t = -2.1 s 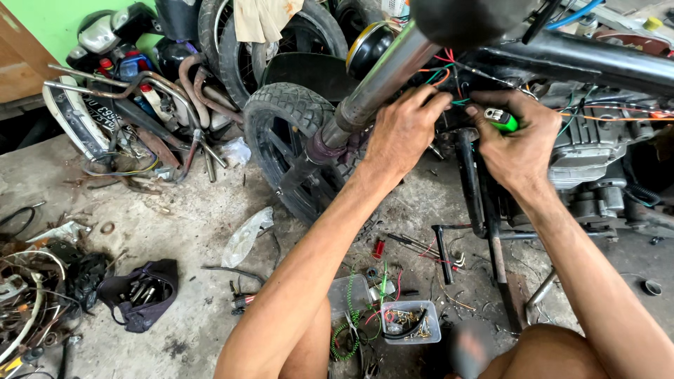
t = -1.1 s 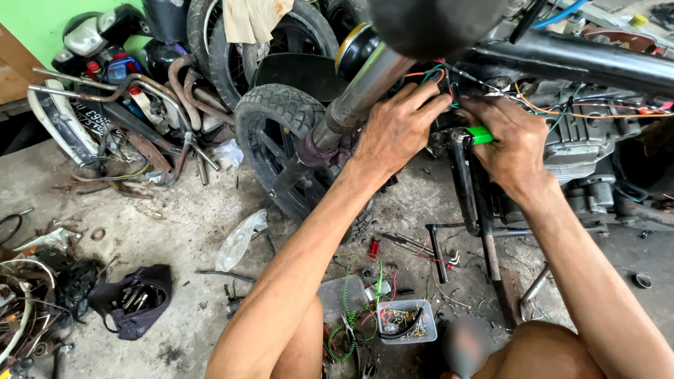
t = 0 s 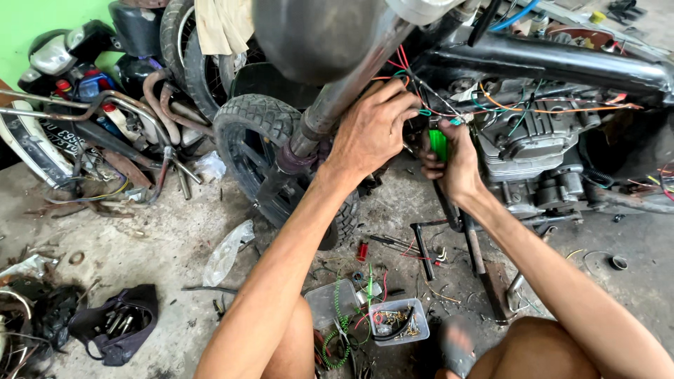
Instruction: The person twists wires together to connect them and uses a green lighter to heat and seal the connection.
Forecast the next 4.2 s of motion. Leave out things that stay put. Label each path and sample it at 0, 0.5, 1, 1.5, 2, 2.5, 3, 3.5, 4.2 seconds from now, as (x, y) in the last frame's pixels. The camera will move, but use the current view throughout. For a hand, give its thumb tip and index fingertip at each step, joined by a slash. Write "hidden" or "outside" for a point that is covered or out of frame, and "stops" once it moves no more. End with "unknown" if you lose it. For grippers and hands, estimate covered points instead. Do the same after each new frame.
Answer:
green lighter: (437, 142) (435, 140) (432, 143) (430, 143) (426, 141) (426, 147) (453, 140) (456, 168) (421, 149)
green wire: (424, 113) (420, 120) (420, 121) (419, 120) (418, 121) (416, 120) (416, 126) (421, 118) (414, 119)
left hand: (418, 106)/(419, 111) (416, 112)/(412, 119) (414, 113)/(410, 121) (415, 113)/(408, 122) (413, 114)/(407, 124) (414, 114)/(407, 122) (415, 115)/(411, 123) (416, 111)/(415, 116) (415, 112)/(407, 121)
right hand: (444, 120)/(427, 149) (445, 118)/(431, 154) (442, 120)/(427, 155) (439, 121)/(425, 155) (436, 121)/(423, 153) (435, 123)/(415, 146) (422, 135)/(422, 142) (459, 142)/(439, 164) (430, 127)/(404, 148)

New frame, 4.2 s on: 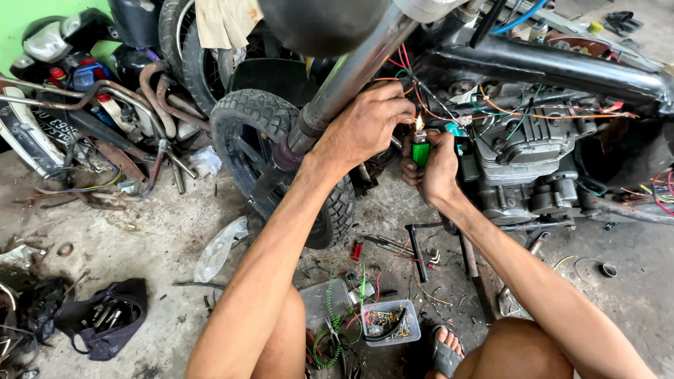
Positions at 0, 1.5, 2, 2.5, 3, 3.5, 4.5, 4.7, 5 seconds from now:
green lighter: (420, 151) (444, 163) (390, 243) (431, 185) (427, 164) (416, 155) (420, 155) (445, 150) (446, 144)
green wire: (415, 120) (414, 139) (421, 128) (420, 125) (420, 119) (414, 121) (414, 125) stops
right hand: (431, 129)/(404, 149) (419, 149)/(412, 162) (366, 239)/(371, 240) (394, 190)/(396, 166) (437, 139)/(401, 161) (428, 138)/(388, 150) (430, 137)/(392, 143) (422, 144)/(411, 142) (421, 131)/(417, 129)

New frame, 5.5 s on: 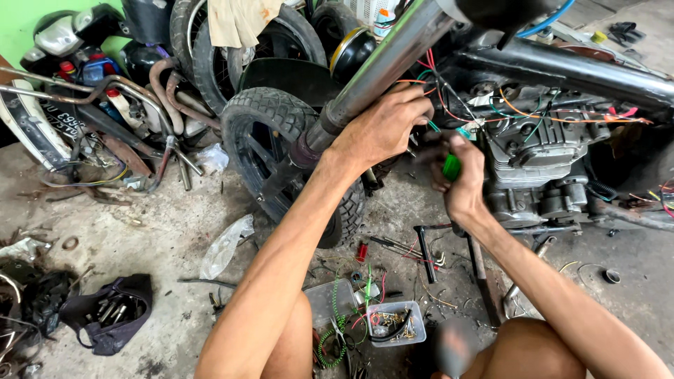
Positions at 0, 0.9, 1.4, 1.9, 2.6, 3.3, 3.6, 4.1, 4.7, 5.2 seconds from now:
green lighter: (451, 165) (429, 154) (443, 159) (454, 147) (461, 173) (429, 156) (438, 157) (457, 153) (465, 170) (434, 159)
left hand: (429, 120)/(427, 121) (429, 119)/(427, 119) (430, 121)/(430, 119) (428, 122)/(436, 116) (431, 119)/(435, 115) (430, 124)/(423, 120) (429, 121)/(429, 120) (433, 122)/(434, 118) (433, 117)/(440, 108) (435, 115)/(434, 110)
right hand: (454, 135)/(427, 137) (442, 135)/(409, 152) (440, 139)/(417, 142) (432, 136)/(426, 143) (434, 170)/(433, 173) (438, 138)/(404, 149) (452, 134)/(408, 145) (434, 138)/(429, 140) (418, 179)/(429, 144) (456, 134)/(416, 149)

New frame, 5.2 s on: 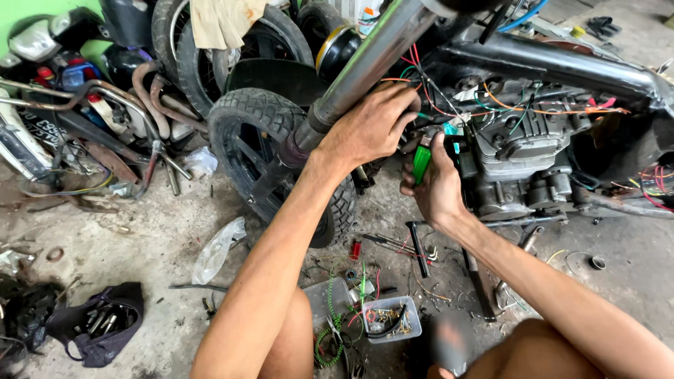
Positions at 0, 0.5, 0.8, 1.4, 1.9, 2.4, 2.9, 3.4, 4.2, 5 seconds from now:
green lighter: (421, 159) (453, 150) (444, 163) (449, 188) (456, 176) (474, 154) (481, 164) (449, 157) (442, 158) (415, 161)
left hand: (420, 116)/(419, 110) (414, 120)/(417, 113) (414, 123)/(420, 109) (418, 125)/(421, 119) (420, 124)/(423, 120) (418, 121)/(421, 117) (416, 123)/(417, 119) (412, 123)/(414, 120) stops
right hand: (442, 134)/(403, 149) (414, 136)/(424, 126) (411, 157)/(414, 157) (413, 185)/(415, 179) (421, 171)/(420, 179) (444, 139)/(437, 152) (489, 156)/(459, 177) (408, 153)/(415, 138) (438, 134)/(416, 140) (424, 138)/(391, 159)

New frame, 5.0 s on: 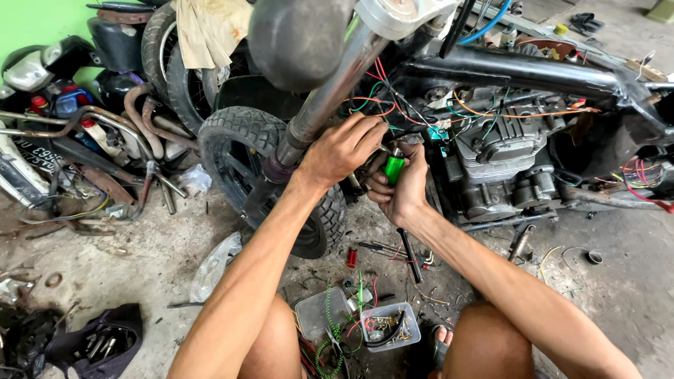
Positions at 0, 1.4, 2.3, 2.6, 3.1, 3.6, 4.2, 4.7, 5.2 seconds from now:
green lighter: (394, 166) (392, 162) (424, 160) (411, 155) (453, 177) (430, 144) (420, 152) stops
right hand: (400, 144)/(370, 166) (401, 144)/(373, 159) (395, 146)/(401, 133) (392, 144)/(394, 139) (424, 169)/(427, 170) (393, 140)/(421, 115) (396, 152)/(408, 123) (385, 154)/(390, 140) (393, 158)/(391, 157)

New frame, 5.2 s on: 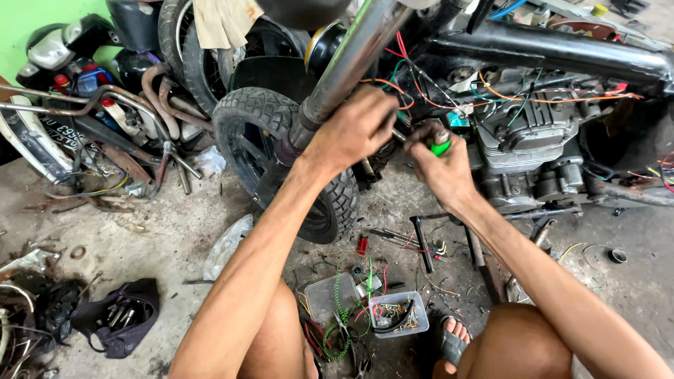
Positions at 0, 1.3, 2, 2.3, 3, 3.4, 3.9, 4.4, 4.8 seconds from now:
green lighter: (440, 144) (444, 141) (438, 144) (458, 126) (445, 154) (434, 148) (430, 160) (451, 145) (449, 127)
left hand: (395, 117)/(401, 109) (399, 120)/(402, 124) (398, 121)/(397, 124) (399, 119)/(397, 125) (398, 123)/(398, 122) stops
right hand: (408, 145)/(406, 144) (407, 132)/(410, 123) (405, 129)/(405, 127) (412, 124)/(410, 121) (404, 142)/(412, 129) (404, 130)/(407, 127) (397, 150)/(395, 147) (407, 142)/(413, 121) (409, 133)/(409, 126)

